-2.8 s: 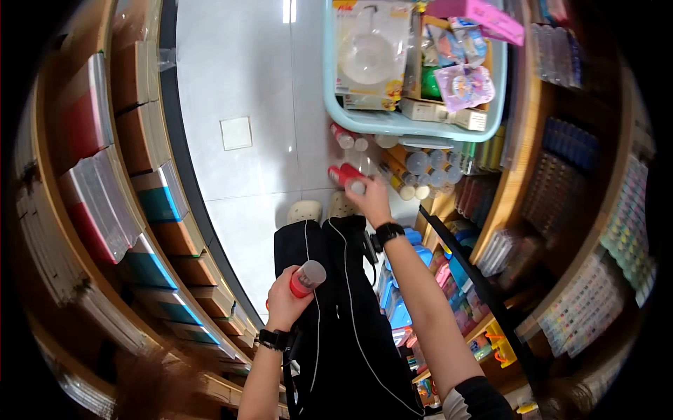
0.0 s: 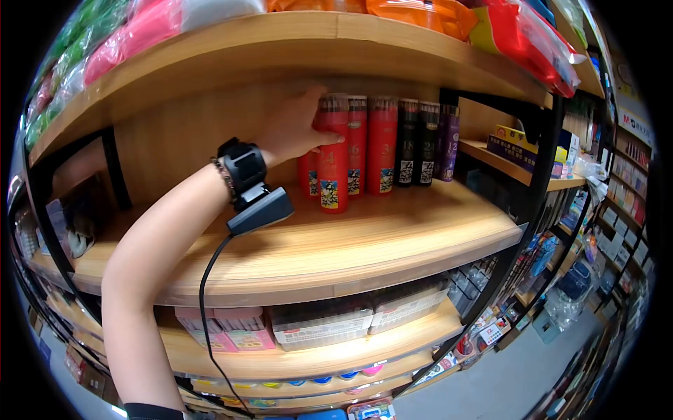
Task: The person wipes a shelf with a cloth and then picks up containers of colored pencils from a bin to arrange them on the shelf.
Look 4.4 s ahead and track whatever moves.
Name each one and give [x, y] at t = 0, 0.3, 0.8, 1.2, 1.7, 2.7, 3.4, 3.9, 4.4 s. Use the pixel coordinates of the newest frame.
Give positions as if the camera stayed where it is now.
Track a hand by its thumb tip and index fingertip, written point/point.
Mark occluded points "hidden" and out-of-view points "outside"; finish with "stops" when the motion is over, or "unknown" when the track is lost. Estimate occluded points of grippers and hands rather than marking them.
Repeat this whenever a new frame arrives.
red colored pencil tube: hidden hidden [402, 405] outside [309, 396] [340, 144] [334, 159] [350, 171] [401, 155]
red colored pencil tube: hidden hidden hidden hidden hidden [377, 153] [355, 153] [388, 162] [388, 162]
left hand: [337, 138]/[323, 93] [334, 136]/[319, 92] [351, 402]/[361, 326] outside/[338, 393] [309, 373]/[264, 317] [357, 177]/[344, 171] [349, 182]/[348, 185] [367, 208]/[360, 173] [345, 152]/[342, 136]
right hand: outside outside [439, 412]/[433, 394] outside outside/[256, 376] [364, 118]/[367, 97] [342, 138]/[341, 97] [374, 103]/[359, 107] [392, 132]/[401, 100]

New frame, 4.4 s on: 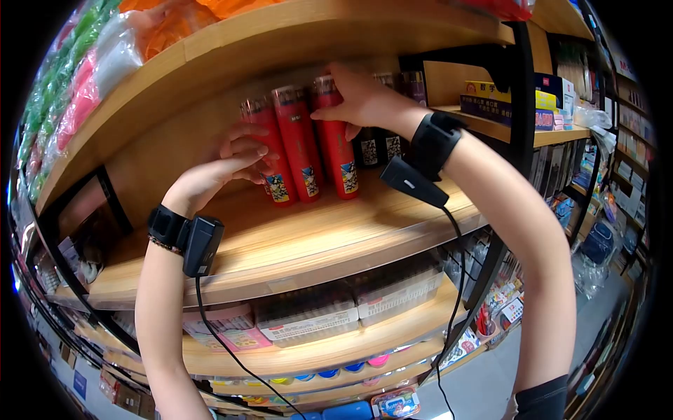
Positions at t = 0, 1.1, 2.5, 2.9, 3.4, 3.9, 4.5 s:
left hand: [260, 152]/[265, 135] outside outside outside outside outside outside
right hand: [315, 117]/[329, 80] [276, 265]/[275, 201] outside outside outside outside outside

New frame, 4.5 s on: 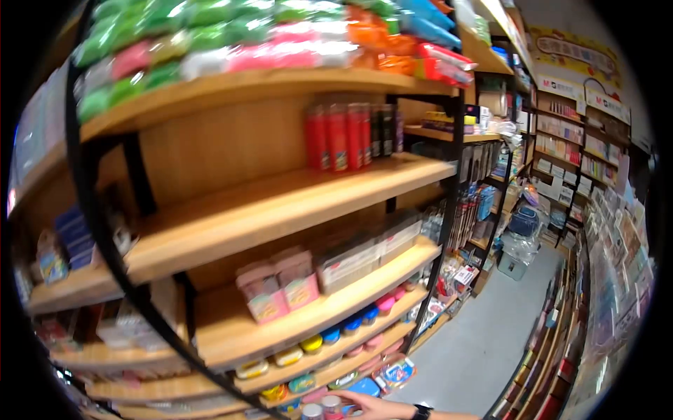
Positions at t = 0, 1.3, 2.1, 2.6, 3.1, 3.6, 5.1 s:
slim red colored pencil tube: [312, 411] [333, 145] [308, 147] [315, 143] [324, 139] stops
slim red colored pencil tube: [331, 406] [388, 140] [385, 138] [382, 138] [371, 138] [379, 144] [290, 155]
left hand: outside [364, 156]/[347, 147] [329, 151]/[316, 136] [329, 149]/[320, 135] [341, 144]/[330, 126] [361, 126]/[355, 105] [318, 138]/[301, 125]
right hand: outside/[328, 394] [394, 125]/[388, 106] [397, 125]/[387, 106] [388, 128]/[380, 108] [377, 126]/[370, 106] [376, 123]/[364, 104] [377, 121]/[366, 120]

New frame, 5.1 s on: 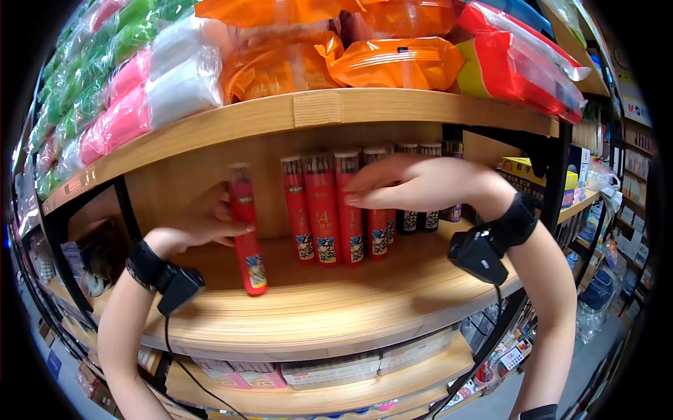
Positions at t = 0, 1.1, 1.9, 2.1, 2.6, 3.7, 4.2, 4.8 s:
slim red colored pencil tube: [247, 230] [286, 219] [276, 232] [247, 199] [272, 197] hidden hidden hidden
left hand: [252, 227]/[247, 192] [289, 234]/[295, 208] [287, 240]/[292, 224] [255, 196]/[256, 190] [279, 227]/[276, 212] [235, 259]/[229, 245] unknown
right hand: [357, 205]/[354, 190] [372, 189]/[379, 150] [311, 220]/[314, 176] [354, 206]/[353, 166] [394, 224]/[389, 185] [440, 314]/[432, 286] outside unknown

